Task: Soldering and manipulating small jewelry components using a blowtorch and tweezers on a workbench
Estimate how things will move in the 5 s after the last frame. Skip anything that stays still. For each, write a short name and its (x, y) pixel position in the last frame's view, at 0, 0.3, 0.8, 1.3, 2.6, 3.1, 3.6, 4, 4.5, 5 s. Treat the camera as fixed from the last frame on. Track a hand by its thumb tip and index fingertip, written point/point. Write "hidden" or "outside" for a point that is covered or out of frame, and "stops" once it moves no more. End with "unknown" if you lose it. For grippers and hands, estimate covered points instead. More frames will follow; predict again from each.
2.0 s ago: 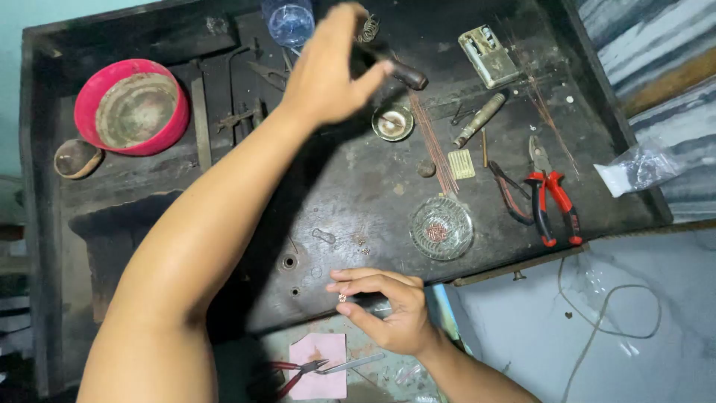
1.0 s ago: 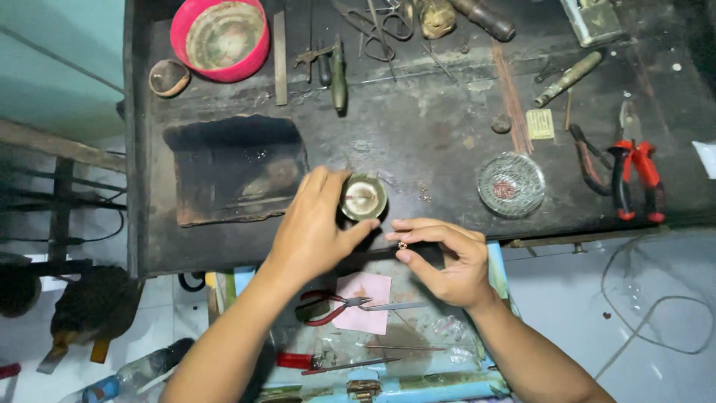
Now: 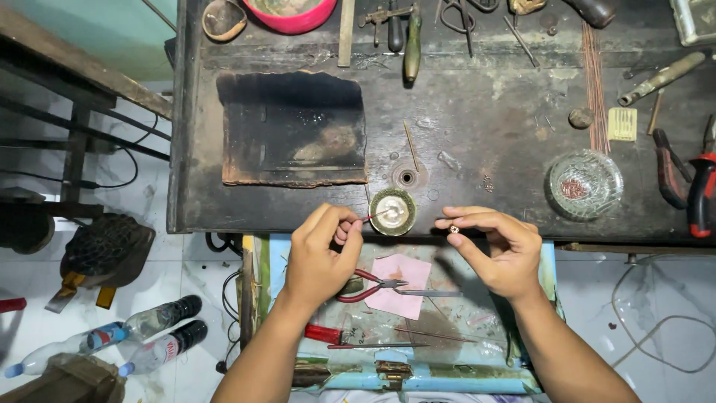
small green-rimmed cup: (392, 212) (392, 212) (390, 214) (292, 232) (160, 254) (164, 253) (168, 254) (162, 255) (160, 253) (165, 258)
thin red applicator stick: (374, 216) (347, 207) (342, 202) (338, 197) stops
left hand: (356, 223)/(358, 225) (329, 213)/(328, 218) (395, 241)/(382, 189) (314, 248)/(273, 210) (180, 246)/(140, 258) (189, 245)/(143, 257) (192, 245)/(147, 257) (182, 244)/(143, 260) (180, 243)/(141, 259) (191, 251)/(141, 263)

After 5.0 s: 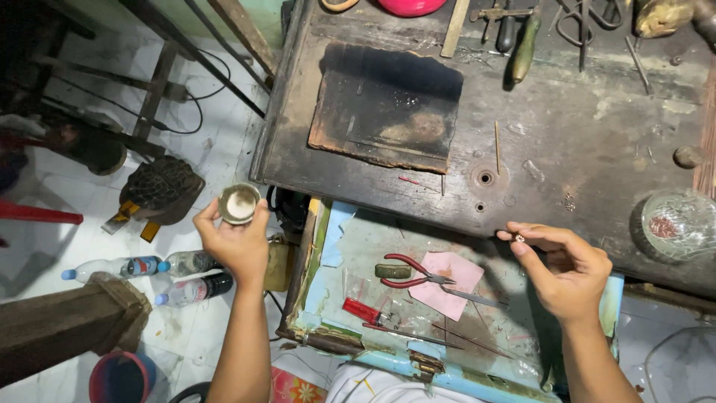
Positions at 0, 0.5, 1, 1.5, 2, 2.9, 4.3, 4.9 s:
small green-rimmed cup: (239, 204) (399, 226) (469, 241) (477, 237) (487, 221) (481, 214) stops
thin red applicator stick: (414, 182) (414, 182) (414, 182) (414, 182) (414, 182) hidden (424, 189) (463, 209)
tiny copper jewelry piece: (519, 238) (534, 237) (541, 237) (539, 237) (539, 235) (533, 231) (522, 234) (520, 234)
left hand: (263, 203)/(220, 202) (417, 251)/(384, 204) (484, 273)/(465, 214) (494, 267)/(471, 210) (499, 246)/(482, 198) (431, 185)/(430, 181) (413, 187)/(407, 190) (444, 207)/(449, 204)
right hand: (516, 245)/(522, 239) (524, 241)/(534, 236) (531, 240)/(542, 236) (531, 239)/(541, 236) (530, 237)/(540, 234) (526, 234)/(536, 231) (518, 240)/(524, 233) (517, 238)/(523, 231)

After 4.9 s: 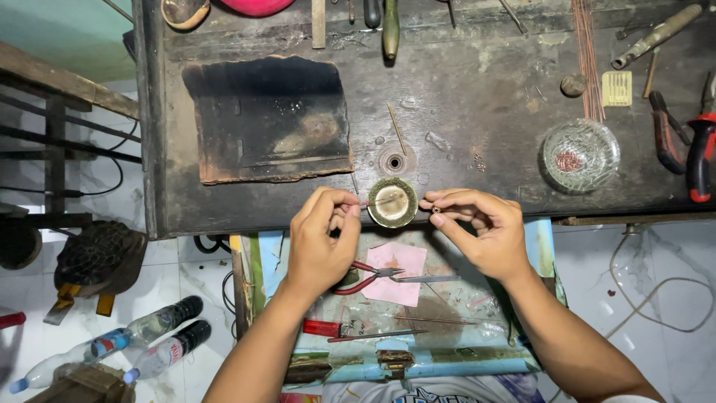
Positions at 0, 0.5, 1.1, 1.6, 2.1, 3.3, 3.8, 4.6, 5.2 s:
thin red applicator stick: (375, 203) (383, 202) (386, 201) (388, 202) (388, 202) (386, 200) (384, 199) (145, 150) (219, 153)
left hand: (353, 208)/(356, 204) (367, 210)/(366, 212) (368, 208)/(367, 212) (372, 209)/(370, 212) (374, 209)/(372, 212) (371, 207)/(370, 211) (365, 205)/(365, 209) (153, 167)/(157, 169) (203, 166)/(203, 172)

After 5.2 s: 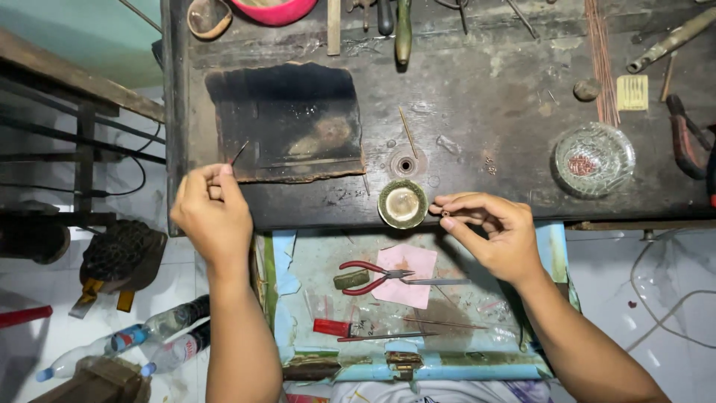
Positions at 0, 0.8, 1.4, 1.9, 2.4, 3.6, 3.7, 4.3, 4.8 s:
thin red applicator stick: (237, 156) (396, 208) stops
left hand: (222, 168)/(221, 174) (382, 213)/(381, 217) (382, 211)/(382, 214) (383, 210)/(383, 214) (380, 210)/(381, 213) (382, 209)/(383, 212) (382, 209)/(383, 212) (379, 209)/(379, 212) (376, 210)/(376, 213)

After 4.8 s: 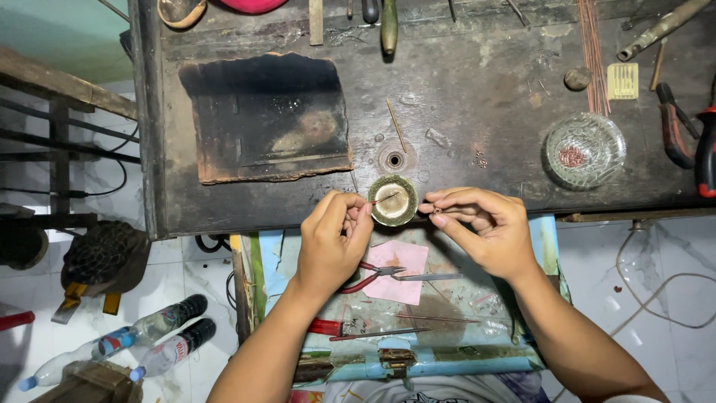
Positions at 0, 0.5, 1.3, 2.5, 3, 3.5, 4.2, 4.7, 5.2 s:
thin red applicator stick: (381, 199) (383, 200) (382, 201) (397, 220) (402, 224) (405, 224) (405, 226) (405, 225) (382, 202)
left hand: (365, 205)/(365, 209) (369, 206)/(369, 210) (367, 207)/(367, 211) (381, 221)/(382, 223) (388, 230)/(389, 228) (391, 231)/(392, 226) (391, 232)/(393, 227) (391, 232)/(393, 226) (366, 210)/(366, 212)
right hand: (437, 218)/(440, 209) (435, 225)/(440, 213) (433, 221)/(438, 207) (431, 221)/(434, 208) (432, 222)/(434, 210) (428, 225)/(432, 214) (425, 229)/(429, 217) (426, 226)/(430, 215) (433, 218)/(434, 206)

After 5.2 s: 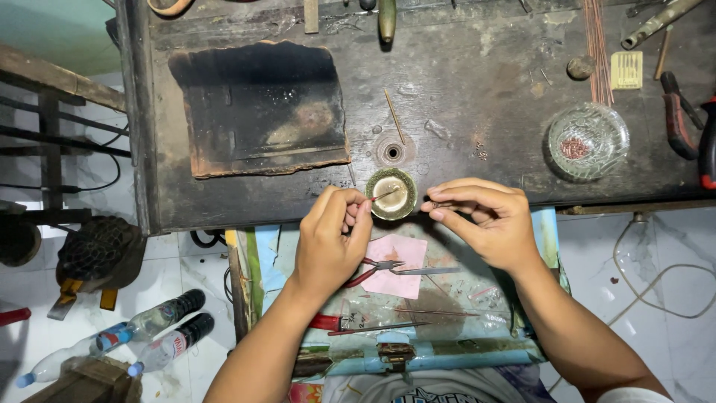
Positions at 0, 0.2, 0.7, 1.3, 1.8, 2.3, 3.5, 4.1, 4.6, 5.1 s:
thin red applicator stick: (380, 196) (381, 197) (385, 197) (402, 217) (405, 219) (405, 219) (382, 194) (383, 195) (386, 204) (400, 213)
left hand: (364, 204)/(364, 206) (366, 202)/(365, 205) (372, 203)/(370, 206) (390, 223)/(391, 222) (393, 227)/(394, 222) (393, 228)/(395, 223) (369, 201)/(368, 206) (370, 201)/(369, 206) (371, 207)/(370, 212) (384, 220)/(388, 218)

